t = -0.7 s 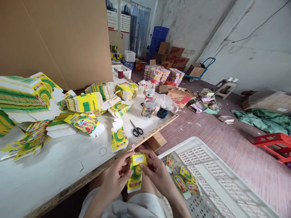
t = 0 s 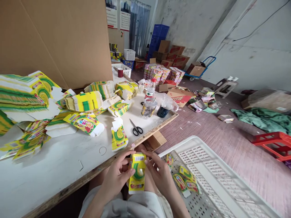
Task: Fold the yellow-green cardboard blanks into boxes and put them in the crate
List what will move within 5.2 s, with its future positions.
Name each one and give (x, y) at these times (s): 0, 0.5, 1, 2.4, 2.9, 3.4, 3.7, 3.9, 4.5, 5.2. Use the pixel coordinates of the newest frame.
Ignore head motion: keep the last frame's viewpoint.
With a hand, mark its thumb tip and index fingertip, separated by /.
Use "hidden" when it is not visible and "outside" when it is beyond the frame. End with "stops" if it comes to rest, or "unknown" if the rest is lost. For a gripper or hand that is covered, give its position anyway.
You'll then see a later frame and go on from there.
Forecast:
yellow-green cardboard box: (119, 136) (119, 135) (119, 138) (137, 167) (138, 177) (137, 171) (136, 172) (137, 172) (156, 163) (180, 199)
left hand: (136, 168)/(136, 153) (128, 152)/(125, 138) (119, 148)/(112, 136) (132, 164)/(130, 147) (134, 170)/(135, 153) (133, 167)/(136, 151) (134, 168)/(135, 152) (136, 168)/(136, 152) (136, 160)/(136, 146) (119, 148)/(119, 142)
right hand: (143, 159)/(140, 153) (155, 153)/(155, 148) (130, 142)/(129, 142) (143, 160)/(141, 152) (151, 159)/(144, 154) (140, 163)/(139, 155) (140, 164)/(139, 154) (141, 164)/(139, 154) (155, 156)/(155, 158) (127, 140)/(125, 139)

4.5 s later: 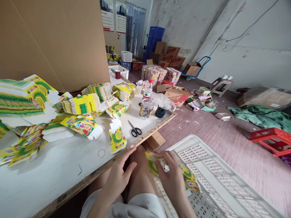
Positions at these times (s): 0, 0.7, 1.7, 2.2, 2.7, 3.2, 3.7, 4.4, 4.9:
yellow-green cardboard box: (155, 163) (178, 199) stops
yellow-green cardboard box: (118, 139) (116, 135) (135, 173) (136, 167) (134, 170) (140, 178) (140, 181) (136, 176) (142, 181)
left hand: (135, 161)/(135, 148) (118, 150)/(118, 144) (130, 166)/(135, 157) (131, 163)/(132, 155) (131, 164)/(132, 162) (133, 176)/(133, 157) (133, 176)/(132, 156) (134, 172)/(135, 156) (139, 175)/(141, 161)
right hand: (154, 157)/(153, 159) (126, 142)/(124, 141) (143, 161)/(144, 155) (139, 162)/(140, 172) (138, 164)/(140, 176) (146, 166)/(142, 156) (148, 166)/(141, 158) (142, 169)/(139, 156) (146, 165)/(145, 166)

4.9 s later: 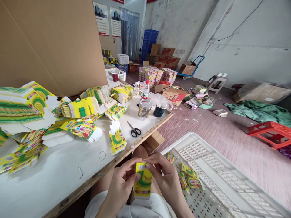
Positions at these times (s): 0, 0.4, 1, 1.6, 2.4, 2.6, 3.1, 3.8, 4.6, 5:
yellow-green cardboard box: (143, 179) (158, 175) (180, 168) stops
yellow-green cardboard box: (117, 139) (117, 138) (116, 137) (120, 153) (128, 174) (130, 175) (131, 163) (135, 178) (134, 175) (135, 174)
left hand: (141, 174)/(141, 160) (125, 157)/(122, 143) (122, 157)/(123, 148) (115, 154)/(123, 148) (125, 166)/(132, 160) (127, 167)/(132, 159) (128, 160)/(129, 154) (130, 173)/(127, 153) (131, 169)/(131, 154) (133, 168)/(133, 154)
right hand: (146, 163)/(145, 164) (156, 150)/(158, 146) (125, 141)/(125, 144) (129, 155)/(130, 160) (132, 157)/(132, 163) (134, 156)/(135, 163) (135, 155)/(136, 165) (140, 157)/(139, 161) (138, 166)/(136, 155) (138, 167)/(136, 155)

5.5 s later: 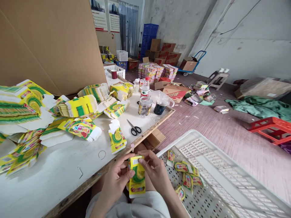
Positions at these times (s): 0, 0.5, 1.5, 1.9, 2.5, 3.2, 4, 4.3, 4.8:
yellow-green cardboard box: (137, 176) (152, 180) (187, 189) stops
yellow-green cardboard box: (117, 139) (117, 136) (120, 155) (125, 172) (129, 165) (134, 177) (132, 175) (133, 176) (133, 178)
left hand: (135, 170)/(134, 155) (125, 153)/(123, 144) (116, 154)/(122, 145) (123, 166)/(129, 156) (127, 160)/(129, 154) (130, 172)/(127, 155) (130, 168)/(129, 152) stops
right hand: (140, 157)/(138, 156) (145, 148)/(146, 142) (131, 153)/(131, 150) (132, 156)/(131, 161) (136, 153)/(137, 164) (139, 155)/(137, 161) (138, 163)/(136, 153) (137, 166)/(134, 153) (139, 156)/(135, 153)

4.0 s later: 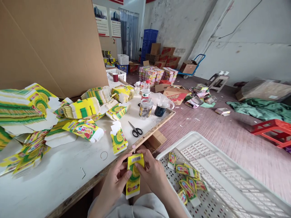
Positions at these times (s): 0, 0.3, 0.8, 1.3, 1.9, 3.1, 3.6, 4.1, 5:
yellow-green cardboard box: (134, 174) (135, 176) (135, 177) (141, 179) hidden (183, 160) stops
yellow-green cardboard box: (119, 140) (119, 140) (119, 140) (119, 140) (118, 138) (124, 170) (130, 179) (132, 171) (143, 181)
left hand: (132, 168)/(131, 153) (133, 168)/(131, 153) (133, 169)/(130, 153) (134, 163)/(136, 157) (120, 157)/(121, 153) (113, 160)/(130, 154) (125, 162)/(132, 161) (128, 160)/(131, 157) (136, 175)/(133, 162)
right hand: (139, 164)/(137, 154) (139, 167)/(136, 153) (141, 156)/(137, 154) (146, 159)/(147, 164) (123, 143)/(127, 141) (131, 166)/(131, 173) (135, 166)/(131, 156) (134, 161)/(137, 168) (145, 157)/(144, 163)

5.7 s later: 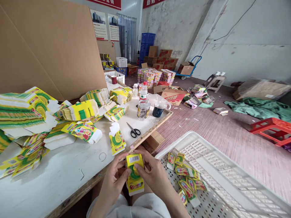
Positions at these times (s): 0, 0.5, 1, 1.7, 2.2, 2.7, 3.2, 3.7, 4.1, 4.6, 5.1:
yellow-green cardboard box: (135, 173) (135, 173) (140, 175) (170, 163) stops
yellow-green cardboard box: (117, 140) (117, 140) (117, 140) (117, 139) (121, 152) (127, 158) (131, 167) (129, 169) (127, 164) (134, 161) (141, 173)
left hand: (131, 167)/(128, 154) (131, 167)/(130, 154) (137, 170)/(134, 157) (120, 159)/(120, 152) (115, 153)/(120, 146) (123, 157)/(127, 149) (125, 160)/(130, 154) (125, 163)/(129, 158) (124, 159)/(129, 154) (129, 160)/(122, 148) (133, 174)/(132, 159)
right hand: (137, 164)/(133, 151) (140, 166)/(136, 153) (142, 157)/(139, 158) (120, 141)/(123, 140) (130, 151)/(130, 153) (126, 161)/(127, 157) (134, 158)/(134, 147) (134, 160)/(131, 155) (133, 160)/(136, 146) (138, 156)/(137, 151) (142, 156)/(142, 165)

